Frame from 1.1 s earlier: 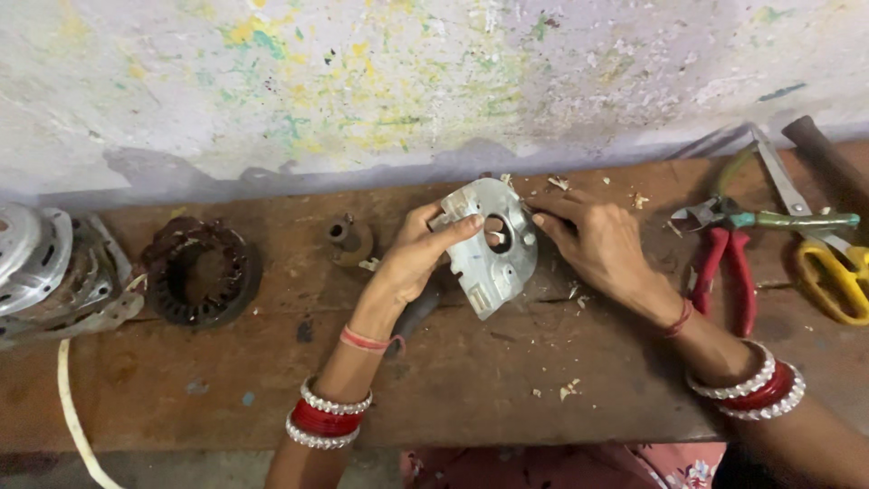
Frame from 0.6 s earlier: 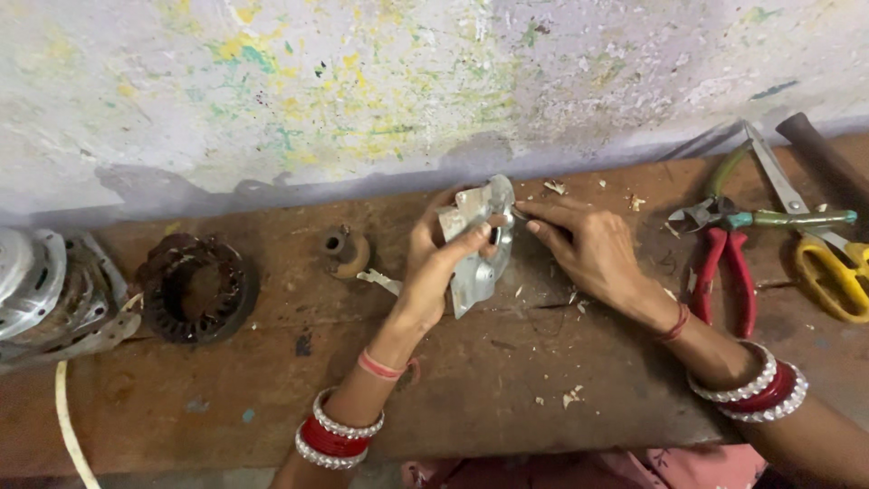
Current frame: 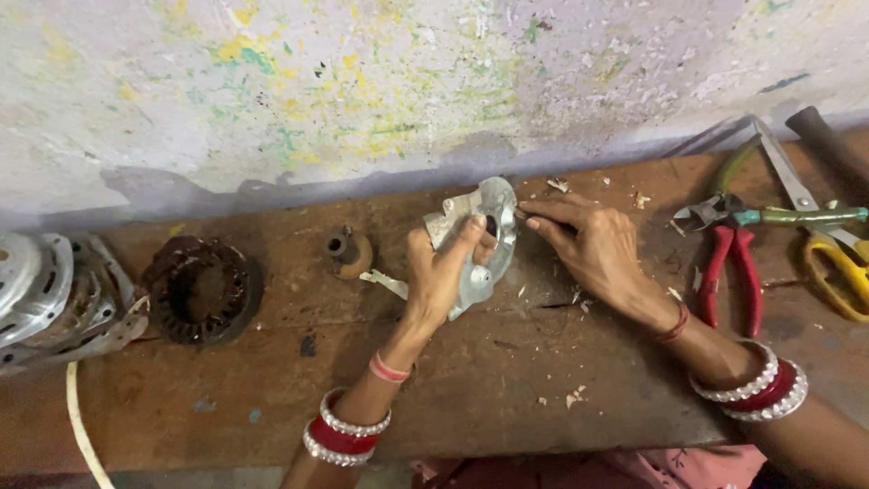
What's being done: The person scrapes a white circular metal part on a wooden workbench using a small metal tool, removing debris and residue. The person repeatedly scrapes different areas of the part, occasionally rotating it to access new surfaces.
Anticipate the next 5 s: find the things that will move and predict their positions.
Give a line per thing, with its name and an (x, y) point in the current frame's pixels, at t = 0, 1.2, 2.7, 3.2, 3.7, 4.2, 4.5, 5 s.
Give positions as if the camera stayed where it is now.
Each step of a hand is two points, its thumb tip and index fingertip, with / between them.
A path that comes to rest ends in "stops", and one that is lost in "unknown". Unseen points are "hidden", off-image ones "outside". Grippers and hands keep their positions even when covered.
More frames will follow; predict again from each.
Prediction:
white circular metal plate: (478, 244) (479, 243) (467, 237) (464, 236) (464, 237) (460, 256) stops
small metal scraper blade: (520, 215) (510, 223) (504, 239) (495, 239) (515, 228) (537, 218) stops
left hand: (478, 220)/(489, 231) (481, 221)/(489, 234) (480, 238)/(475, 225) (485, 248)/(487, 224) (481, 238)/(477, 226) (409, 149)/(416, 141) (391, 147)/(400, 135) (438, 178)/(401, 142)
right hand: (533, 227)/(529, 207) (521, 225)/(521, 212) (523, 252)/(517, 234) (519, 248)/(510, 233) (527, 234)/(526, 219) (548, 233)/(544, 216) stops

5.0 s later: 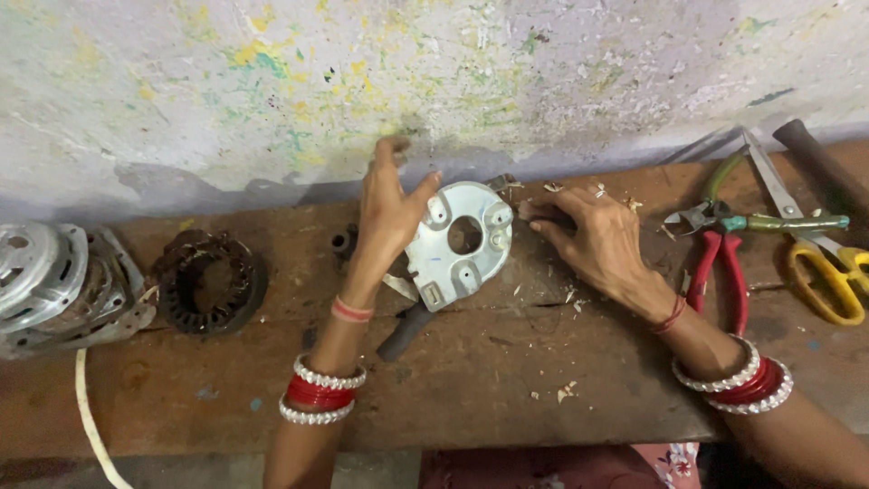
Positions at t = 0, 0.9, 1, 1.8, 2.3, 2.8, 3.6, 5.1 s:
white circular metal plate: (458, 244) (471, 248) (470, 248) (483, 247) (485, 251) (483, 250) (480, 249) (506, 271)
small metal scraper blade: (530, 212) (529, 205) (526, 207) (521, 204) (509, 216) (511, 210) (503, 205) (550, 180)
left hand: (438, 172)/(404, 138) (452, 197)/(447, 193) (444, 200)/(443, 192) (485, 223)/(468, 201) (486, 220)/(473, 215) (483, 217)/(471, 220) (484, 216)/(470, 220) (561, 326)/(544, 263)
right hand: (536, 227)/(538, 205) (546, 206)/(548, 193) (542, 213)/(548, 195) (532, 218)/(534, 196) (529, 221)/(516, 207) (525, 223)/(519, 208) (519, 223)/(513, 203) (562, 180)/(558, 167)

